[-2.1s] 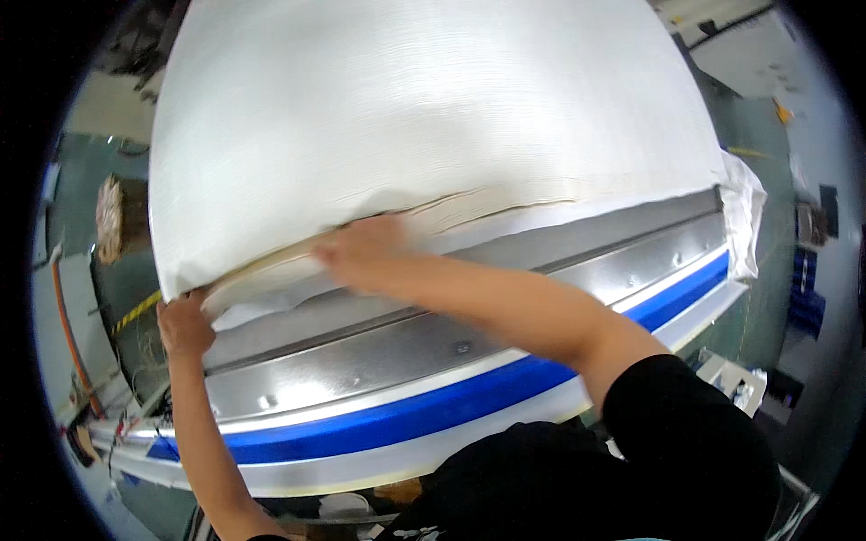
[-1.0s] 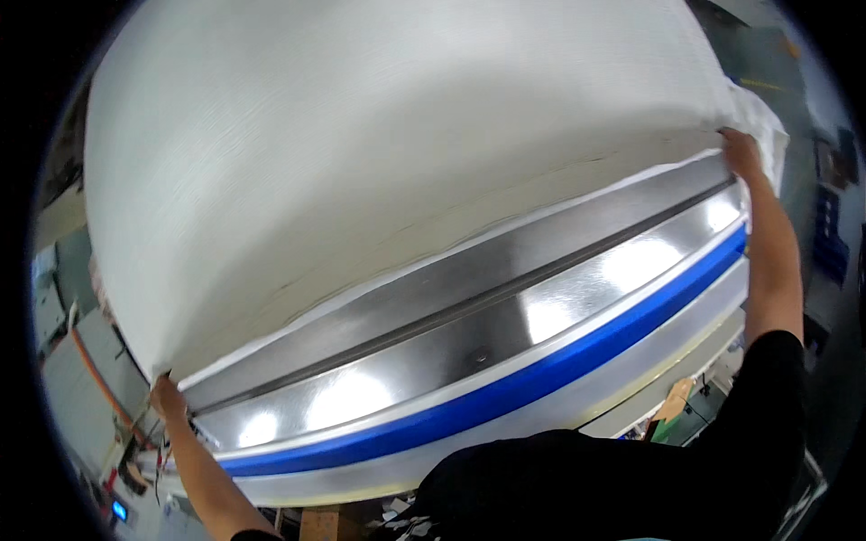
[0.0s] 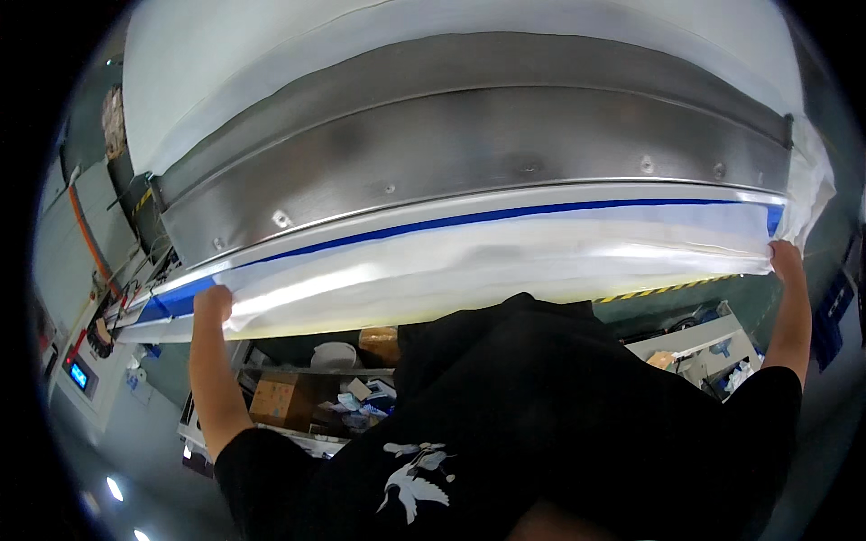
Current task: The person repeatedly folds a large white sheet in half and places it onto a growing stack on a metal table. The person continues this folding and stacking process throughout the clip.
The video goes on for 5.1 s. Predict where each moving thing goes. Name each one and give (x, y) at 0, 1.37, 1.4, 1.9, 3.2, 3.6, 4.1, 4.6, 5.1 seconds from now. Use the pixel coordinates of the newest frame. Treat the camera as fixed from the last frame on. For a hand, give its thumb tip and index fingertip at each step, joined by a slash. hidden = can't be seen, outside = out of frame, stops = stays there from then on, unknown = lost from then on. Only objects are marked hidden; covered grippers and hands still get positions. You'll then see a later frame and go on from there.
long bundle of folded white paper: (501, 257) (307, 278) (307, 278) (307, 278) (307, 278) hidden hidden hidden hidden
long bundle of folded white paper: hidden hidden hidden hidden (308, 48) (406, 38) (408, 52) (492, 64) (479, 76)
left hand: (222, 307)/(223, 305) (202, 234)/(192, 226) (201, 230)/(191, 222) (197, 181)/(182, 176) (146, 173)/(128, 166) (155, 181)/(145, 172) (150, 184)/(150, 173) (137, 197)/(138, 191) (137, 192)/(140, 188)
right hand: (777, 249)/(774, 245) (690, 208)/(696, 211) (684, 206)/(690, 208) (320, 107)/(334, 98) (140, 139)/(144, 130) (140, 161)/(146, 150) outside/(607, 6) (761, 57)/(766, 80) (799, 119)/(794, 104)

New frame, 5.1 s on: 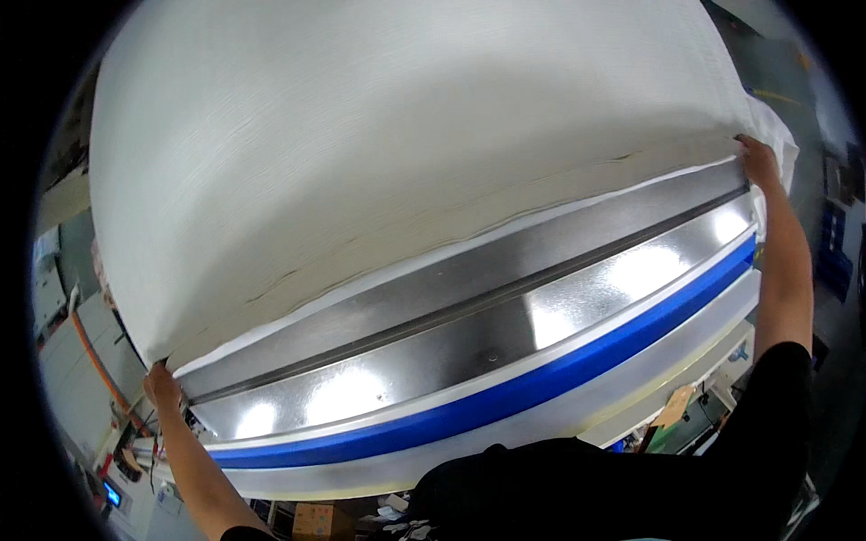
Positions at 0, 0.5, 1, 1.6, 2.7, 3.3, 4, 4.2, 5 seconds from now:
long bundle of folded white paper: (453, 223) (454, 356) (490, 415) (477, 413) (381, 437) (265, 442) (265, 442) (265, 442) hidden
left hand: (162, 375)/(162, 369) (168, 453)/(167, 435) (257, 482)/(257, 480) (220, 478)/(214, 474) (245, 439)/(240, 435) (233, 399)/(220, 391) (228, 368)/(213, 361) (227, 369)/(211, 362) (166, 364)/(147, 359)
right hand: (744, 149)/(736, 134) (797, 196)/(789, 174) (751, 269)/(748, 264) (719, 277)/(719, 267) (580, 395)/(574, 373) (491, 358)/(494, 346) (146, 347)/(148, 336) (144, 343)/(146, 330) (143, 336)/(146, 327)

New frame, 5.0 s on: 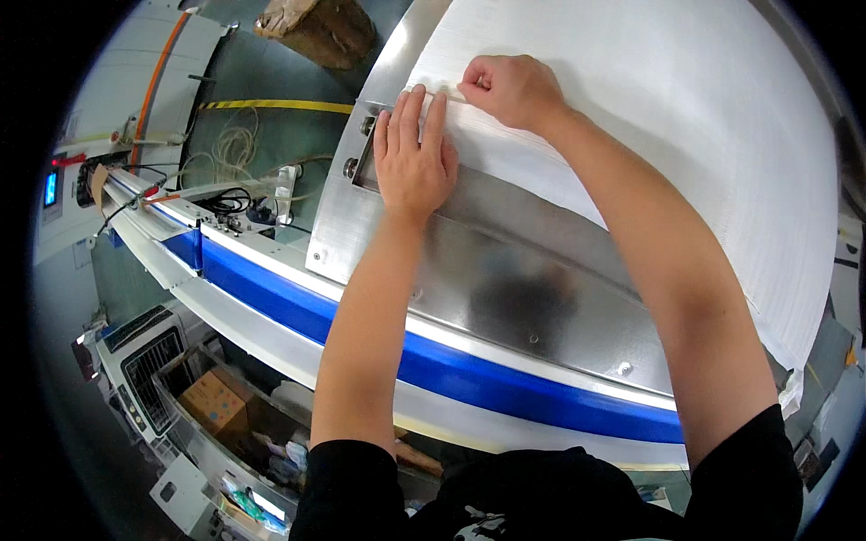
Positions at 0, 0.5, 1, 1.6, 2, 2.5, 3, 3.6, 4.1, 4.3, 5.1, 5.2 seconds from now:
long bundle of folded white paper: (555, 160) (614, 218) (639, 244) (656, 290) (666, 279) (641, 372) (589, 417) (580, 406) (339, 328) stops
left hand: (444, 138)/(441, 103) (414, 164)/(424, 140) (387, 131)/(398, 115) (297, 117)/(297, 107) (318, 117)/(336, 107) (261, 243)/(279, 231) (296, 332)/(295, 326) (275, 279)/(267, 259) (339, 277)/(327, 264) (337, 268)/(331, 254) (470, 206)/(457, 177) (462, 203)/(449, 174)
right hand: (469, 87)/(473, 86) (523, 162)/(530, 158) (773, 317)/(764, 327) (789, 364)/(789, 357) (797, 376)/(798, 365) (785, 428)/(786, 417) (745, 448)/(744, 447) (727, 448)/(728, 443) (710, 430)/(715, 419) (701, 429)/(710, 424) (563, 167)/(566, 168) (487, 107)/(494, 107)

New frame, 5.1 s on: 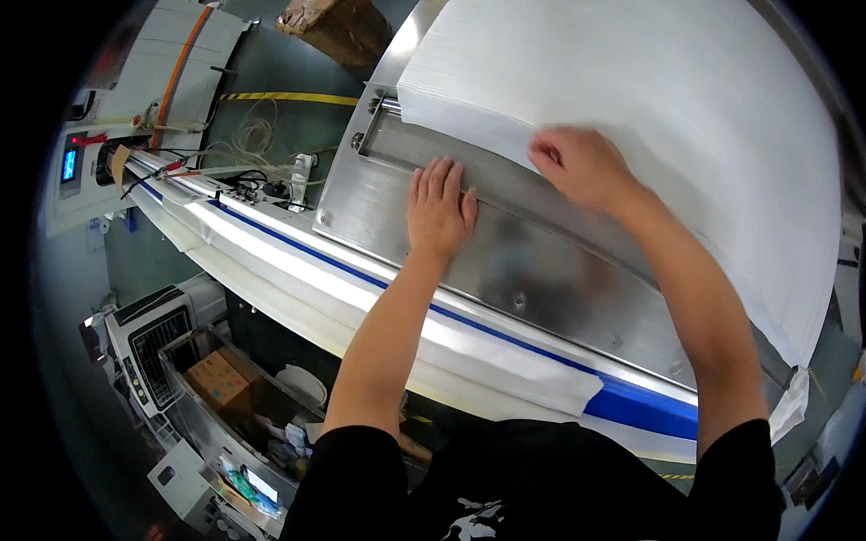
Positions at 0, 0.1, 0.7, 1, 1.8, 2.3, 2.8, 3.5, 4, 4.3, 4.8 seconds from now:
long bundle of folded white paper: hidden hidden hidden hidden (541, 143) (543, 145) (539, 194) (616, 261) (611, 283) (616, 252) (549, 375)
left hand: (466, 190)/(455, 166) (459, 187)/(449, 163) (458, 188)/(448, 163) (442, 168)/(429, 139) (416, 115)/(411, 91) (417, 114)/(417, 88) (383, 134)/(397, 109) (340, 98)/(338, 95) (316, 108)/(317, 106) (300, 94)/(308, 85) (268, 268)/(271, 263)
right hand: (540, 155)/(545, 156) (478, 107)/(485, 107) (433, 74)/(441, 72) (438, 73)/(444, 71) (445, 68)/(450, 67) (443, 69)/(449, 66) (589, 175)/(594, 179) (789, 330)/(781, 343) (789, 364)/(788, 359) (806, 383)/(808, 370) (758, 442)/(757, 434)

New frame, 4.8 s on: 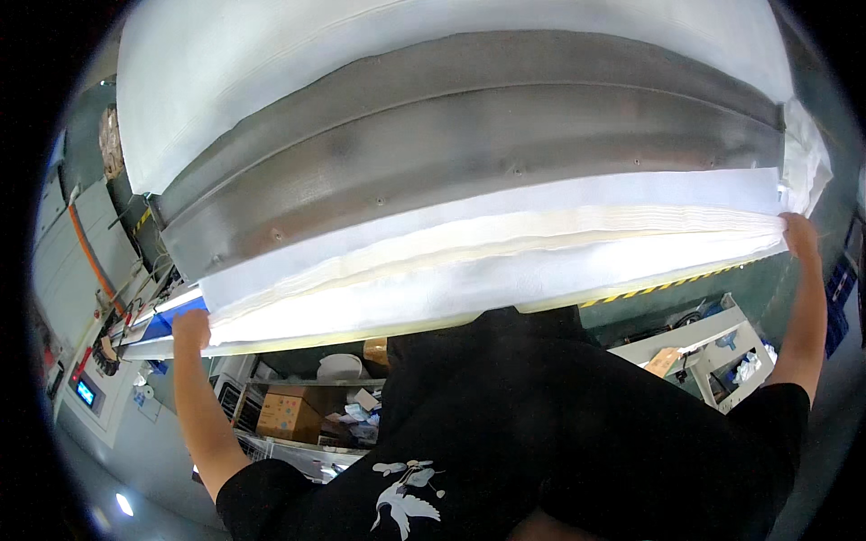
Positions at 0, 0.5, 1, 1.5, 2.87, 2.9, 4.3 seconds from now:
long bundle of folded white paper: (494, 237) (466, 270) (492, 241) (179, 320) (179, 320) (179, 320) hidden
left hand: (199, 327)/(201, 321) (222, 310)/(219, 310) (206, 295)/(202, 287) (228, 319)/(224, 312) (408, 327)/(407, 319) (408, 328)/(407, 320) (417, 338)/(414, 328)
right hand: (790, 226)/(785, 214) (773, 241)/(773, 242) (736, 249)/(733, 229) (692, 236)/(695, 222) (455, 299)/(467, 286) (464, 287)/(476, 276) (515, 238)/(519, 225)

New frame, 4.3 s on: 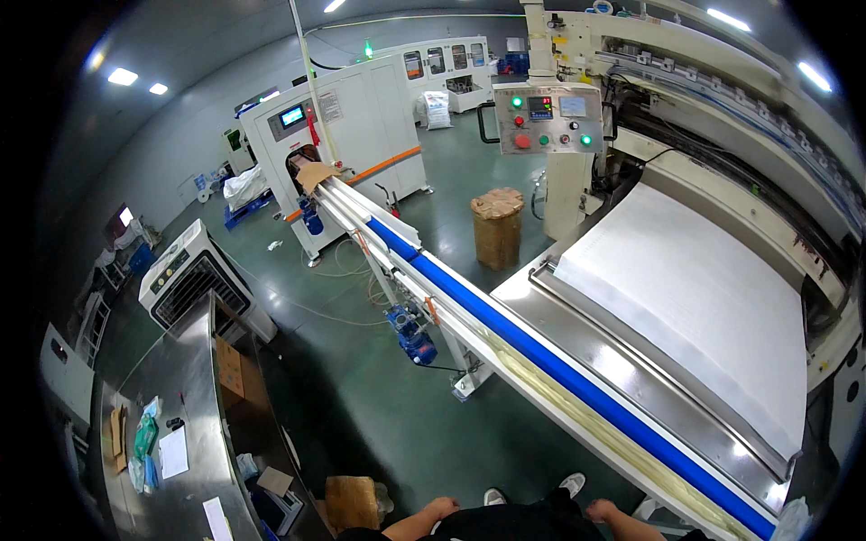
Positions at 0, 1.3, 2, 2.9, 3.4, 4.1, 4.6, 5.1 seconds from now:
right hand: (586, 515)/(590, 513) (580, 512)/(580, 513) (577, 510)/(581, 510) (578, 510)/(582, 511) (578, 510)/(583, 512) (578, 508)/(583, 512) (578, 513)/(581, 514) (567, 498)/(568, 498)

